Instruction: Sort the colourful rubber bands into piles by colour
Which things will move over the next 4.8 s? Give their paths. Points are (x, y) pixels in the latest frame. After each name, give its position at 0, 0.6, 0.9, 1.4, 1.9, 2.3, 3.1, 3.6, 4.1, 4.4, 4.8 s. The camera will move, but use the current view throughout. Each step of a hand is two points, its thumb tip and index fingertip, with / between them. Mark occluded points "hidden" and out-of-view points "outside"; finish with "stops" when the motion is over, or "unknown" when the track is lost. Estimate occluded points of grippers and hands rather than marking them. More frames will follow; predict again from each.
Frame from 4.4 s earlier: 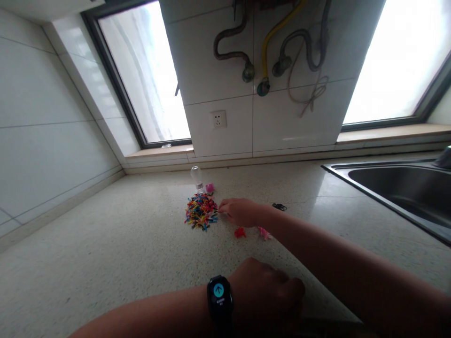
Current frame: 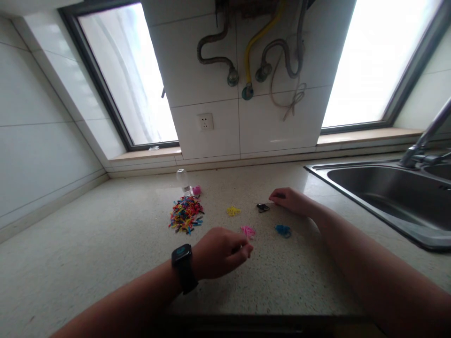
blue rubber band: hidden hidden hidden hidden hidden hidden hidden (200, 218) (253, 220) (279, 230) (284, 230)
left hand: (249, 250)/(245, 260) (270, 316)/(250, 310) (269, 312)/(249, 307) (267, 309)/(249, 304) (267, 312)/(249, 305) (260, 297)/(243, 291) (198, 221)/(198, 220) (200, 220)/(201, 220) (254, 236)/(260, 229) (279, 256)/(285, 239) (280, 254)/(289, 239)
right hand: (271, 199)/(271, 201) (270, 200)/(269, 202) (263, 200)/(263, 202) (251, 244)/(253, 244) (249, 219)/(248, 224) (256, 205)/(255, 209) (261, 200)/(260, 203) (262, 201)/(259, 204) (267, 197)/(261, 199) stops

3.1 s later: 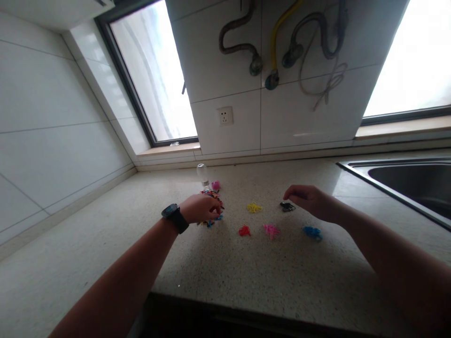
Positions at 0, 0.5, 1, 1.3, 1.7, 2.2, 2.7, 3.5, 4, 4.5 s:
blue rubber band: hidden (221, 214) (281, 219) (310, 233) (316, 233) hidden hidden hidden hidden hidden
left hand: (219, 216)/(218, 215) (221, 215)/(221, 216) (282, 237)/(288, 229) (311, 261)/(318, 243) (312, 259)/(322, 243) outside/(332, 305) outside/(326, 302) outside/(322, 302) outside/(321, 302) (311, 337)/(322, 302)
right hand: (287, 198)/(286, 202) (288, 199)/(284, 203) (294, 196)/(287, 197) (296, 195)/(288, 196) (297, 195)/(289, 196) (294, 202)/(286, 202) (249, 214)/(241, 213) (213, 213)/(214, 213) stops

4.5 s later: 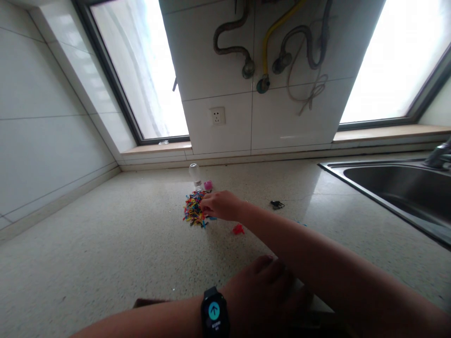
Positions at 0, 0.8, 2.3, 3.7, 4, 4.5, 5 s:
red rubber band: (202, 207) (239, 225) hidden hidden hidden hidden hidden
yellow rubber band: hidden hidden hidden (230, 213) (246, 205) hidden hidden
left hand: (302, 322)/(311, 290) (302, 326)/(312, 288) (210, 208)/(206, 209) (232, 211)/(229, 212) (247, 205)/(243, 205) (256, 249)/(261, 245) (286, 320)/(290, 313)
right hand: (206, 212)/(206, 211) (243, 223)/(245, 225) (295, 187)/(294, 189) stops

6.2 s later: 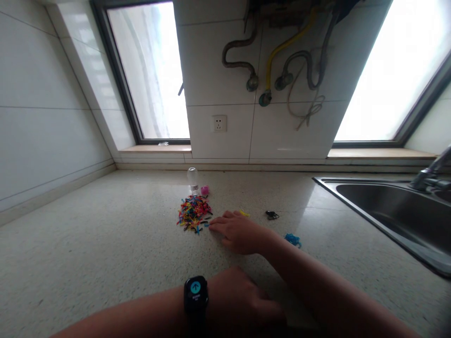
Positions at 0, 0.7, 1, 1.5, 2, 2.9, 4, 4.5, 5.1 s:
blue rubber band: (208, 225) (284, 222) (293, 235) hidden hidden hidden hidden hidden hidden
left hand: (275, 336)/(274, 324) (270, 336)/(279, 331) (268, 334)/(281, 331) (269, 332)/(281, 331) (261, 312)/(274, 314) (204, 222)/(199, 222) stops
right hand: (224, 240)/(208, 231) (284, 224)/(284, 223) (296, 234)/(294, 234) (292, 230)/(288, 229) (277, 208)/(275, 210) stops

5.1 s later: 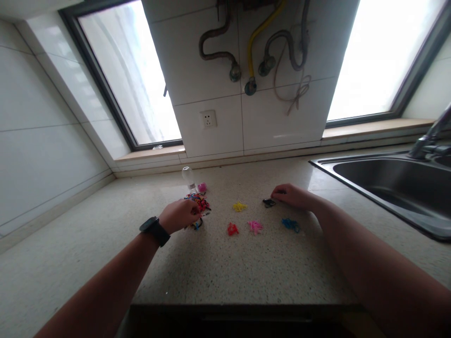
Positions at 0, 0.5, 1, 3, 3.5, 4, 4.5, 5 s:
pink rubber band: (199, 212) (236, 232) (251, 227) hidden hidden hidden hidden hidden
pink rubber band: hidden hidden hidden hidden (198, 216) (231, 200) (253, 217) (254, 222)
left hand: (201, 215)/(198, 217) (238, 234)/(235, 234) (252, 229)/(250, 230) (271, 320)/(264, 303) (270, 319)/(265, 302) (269, 312)/(270, 304) (267, 307)/(270, 304) (268, 305)/(270, 303)

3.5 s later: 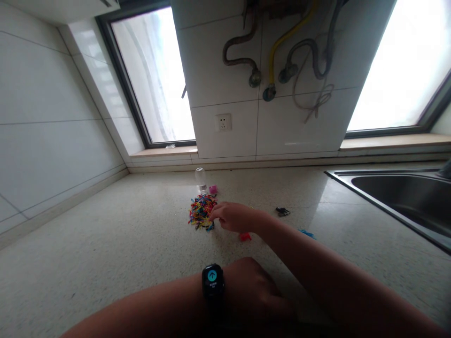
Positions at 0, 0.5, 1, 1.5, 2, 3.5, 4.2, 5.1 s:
pink rubber band: (211, 219) (246, 206) (268, 226) (268, 231) hidden hidden hidden hidden
black rubber band: hidden hidden hidden hidden hidden hidden (206, 203) (284, 211)
left hand: (288, 336)/(281, 317) (286, 329)/(287, 320) (284, 323)/(287, 320) (285, 321)/(288, 319) (282, 318)/(288, 319) (210, 205)/(212, 204) (207, 201)/(206, 202) (283, 211)/(280, 211)
right hand: (222, 222)/(210, 225) (249, 208)/(245, 208) (270, 224)/(268, 225) (271, 229)/(270, 229) (273, 229)/(273, 230) (288, 204)/(286, 205) stops

